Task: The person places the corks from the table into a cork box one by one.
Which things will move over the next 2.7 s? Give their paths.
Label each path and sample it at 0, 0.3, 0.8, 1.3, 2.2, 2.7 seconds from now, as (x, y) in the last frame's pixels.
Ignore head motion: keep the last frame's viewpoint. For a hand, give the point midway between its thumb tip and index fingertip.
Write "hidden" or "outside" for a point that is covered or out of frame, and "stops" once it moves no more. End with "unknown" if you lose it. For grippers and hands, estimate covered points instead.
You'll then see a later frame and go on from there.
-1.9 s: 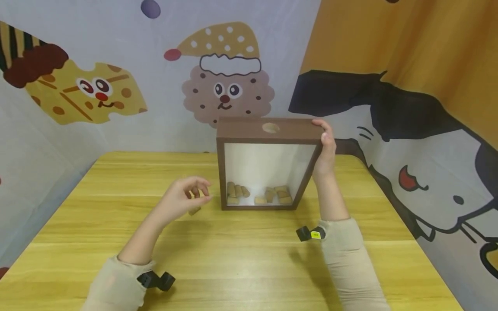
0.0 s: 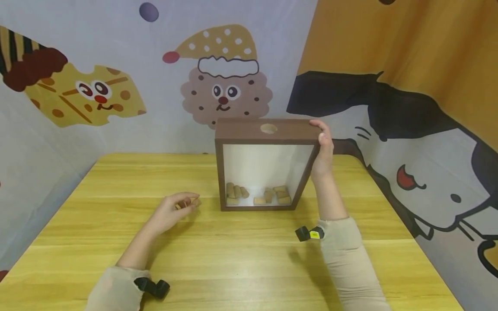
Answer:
tan cylindrical cork: (196, 202) (203, 197) (227, 187) (249, 149) (270, 119) (266, 149)
left hand: (197, 202) (204, 196) (230, 188) (251, 151) (271, 120) (269, 123)

